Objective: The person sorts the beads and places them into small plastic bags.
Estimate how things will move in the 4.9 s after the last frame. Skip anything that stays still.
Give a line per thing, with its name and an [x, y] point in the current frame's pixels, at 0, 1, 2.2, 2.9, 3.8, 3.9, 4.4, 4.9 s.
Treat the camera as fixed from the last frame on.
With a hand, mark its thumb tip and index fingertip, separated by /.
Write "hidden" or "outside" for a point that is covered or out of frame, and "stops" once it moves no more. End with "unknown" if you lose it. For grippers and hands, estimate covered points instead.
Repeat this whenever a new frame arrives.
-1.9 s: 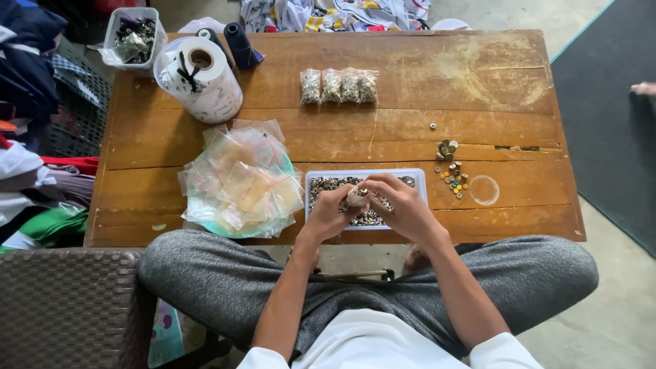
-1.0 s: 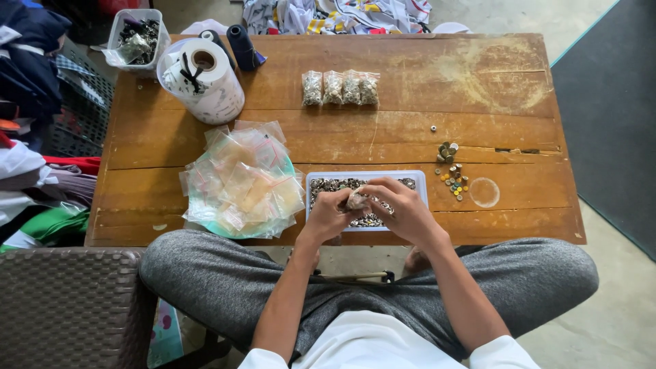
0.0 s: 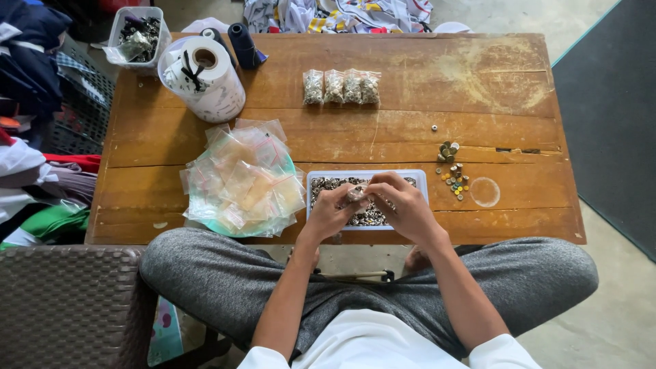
right hand: [371, 195]/[363, 194] [377, 202]/[373, 197] [379, 190]/[375, 186] [376, 199]/[372, 185] [376, 199]/[371, 194] [377, 195]/[369, 190] [365, 195]/[359, 192] [371, 206]/[367, 189]

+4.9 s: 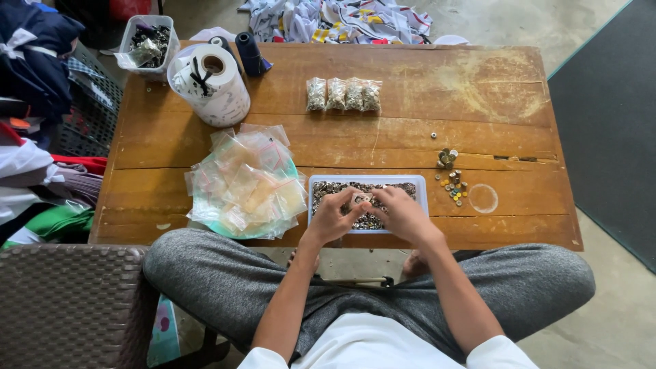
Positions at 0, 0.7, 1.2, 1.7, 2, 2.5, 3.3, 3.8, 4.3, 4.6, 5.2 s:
left hand: [370, 206]/[368, 204] [372, 209]/[365, 204] [378, 216]/[372, 207] [370, 202]/[364, 201] [362, 195]/[361, 198] [364, 197]/[357, 200] [373, 212]/[370, 200] [365, 199]/[359, 190] [368, 206]/[355, 200] [375, 213]/[365, 208] [380, 217]/[366, 211]
right hand: [372, 211]/[369, 195] [376, 204]/[372, 198] [369, 200]/[369, 198] [371, 214]/[366, 197] [372, 214]/[366, 210] [389, 200]/[385, 193] [382, 195]/[379, 190] [371, 216]/[368, 208] [374, 209]/[369, 202] [371, 206]/[364, 200] [365, 206]/[353, 202]

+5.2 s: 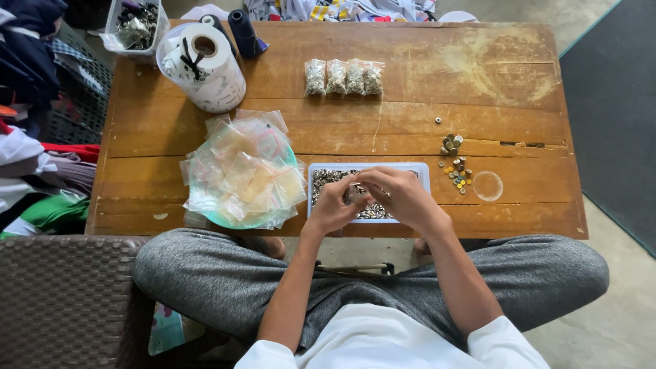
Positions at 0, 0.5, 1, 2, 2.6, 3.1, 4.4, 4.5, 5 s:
small plastic bag of metal beads: [356, 194] [352, 186] [357, 188] [360, 188] [357, 181] [362, 192] [346, 184] [346, 189] [356, 191]
left hand: [380, 197]/[366, 191] [368, 188]/[366, 188] [372, 192]/[367, 188] [374, 198]/[369, 183] [371, 188]/[365, 181] [378, 201]/[372, 186] [364, 189]/[355, 187] [364, 189]/[356, 192] [375, 198]/[364, 186]
right hand: [364, 186]/[352, 181] [375, 200]/[369, 187] [380, 189]/[375, 181] [388, 178]/[378, 169] [379, 191]/[371, 184] [382, 188]/[369, 184] [377, 197]/[368, 190] [379, 192]/[369, 183] [375, 188]/[361, 178]

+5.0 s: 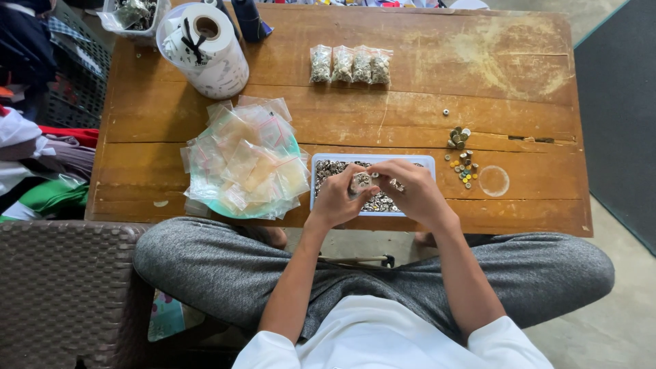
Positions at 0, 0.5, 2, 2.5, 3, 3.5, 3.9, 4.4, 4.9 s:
small plastic bag of metal beads: [360, 183] [361, 181] [362, 182] [364, 183] [361, 181] [358, 179] [365, 185] [379, 186] [376, 183]
left hand: [378, 191]/[368, 178] [377, 190]/[368, 176] [373, 189]/[371, 182] [375, 188]/[374, 188] [368, 192]/[361, 190] [373, 187]/[369, 187] [373, 186]/[377, 176] [378, 184]/[384, 172] [377, 180]/[382, 170]
right hand: [379, 181]/[365, 170] [377, 177]/[366, 171] [382, 188]/[378, 178] [385, 190]/[383, 182] [392, 186]/[389, 178] [392, 186]/[388, 178] [377, 188]/[377, 182] [388, 175]/[385, 164] [391, 174]/[389, 168]

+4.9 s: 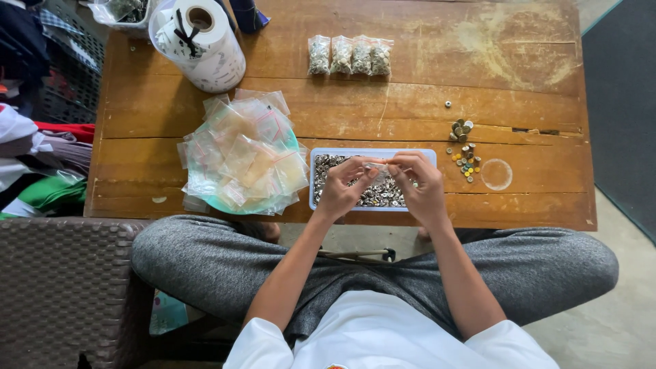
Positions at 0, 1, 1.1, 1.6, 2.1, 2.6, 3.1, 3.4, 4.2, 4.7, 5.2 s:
small plastic bag of metal beads: [376, 175] [374, 184] [373, 184] [374, 185] [405, 106] [427, 63] [427, 63] [395, 72] stops
small clear plastic bag: hidden hidden hidden hidden hidden hidden hidden hidden [227, 157] [349, 195] [359, 205]
left hand: [377, 172]/[382, 162] [379, 169]/[385, 165] [378, 168]/[382, 165] [375, 166]/[381, 165] [352, 160]/[348, 137] [368, 183]/[368, 178] [362, 184]/[363, 181] [352, 182]/[353, 183] [247, 154]/[226, 132] [358, 206]/[366, 180] [364, 205]/[369, 188]
right hand: [392, 166]/[389, 160] [385, 167]/[386, 166] [383, 169]/[384, 167] [382, 170]/[385, 170] [423, 100]/[422, 105] [432, 48]/[435, 51] [445, 44]/[438, 42] [442, 60]/[442, 48] [391, 186]/[386, 164] [373, 211]/[360, 194] [376, 201]/[366, 192]

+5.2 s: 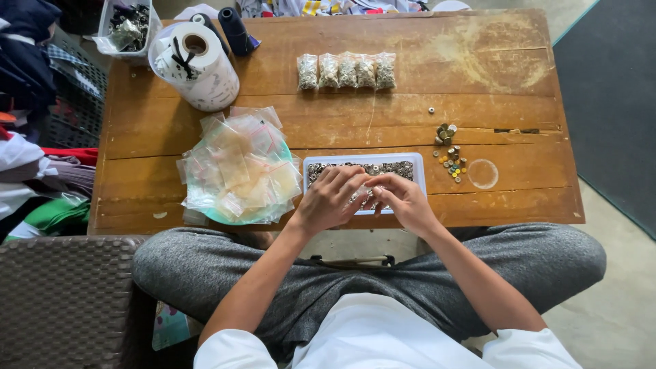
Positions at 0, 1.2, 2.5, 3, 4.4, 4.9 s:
small clear plastic bag: [361, 194] [353, 190] [348, 175] [353, 179] [352, 182] [350, 184]
left hand: [366, 194]/[370, 176] [359, 199]/[363, 173] [359, 184]/[359, 163] [361, 190]/[361, 165] [357, 190]/[358, 168] [358, 189]/[357, 170]
right hand: [377, 190]/[367, 183] [372, 202]/[359, 184] [375, 185]/[371, 170] [370, 185]/[365, 180] [367, 183]/[361, 173] [369, 181]/[360, 174]

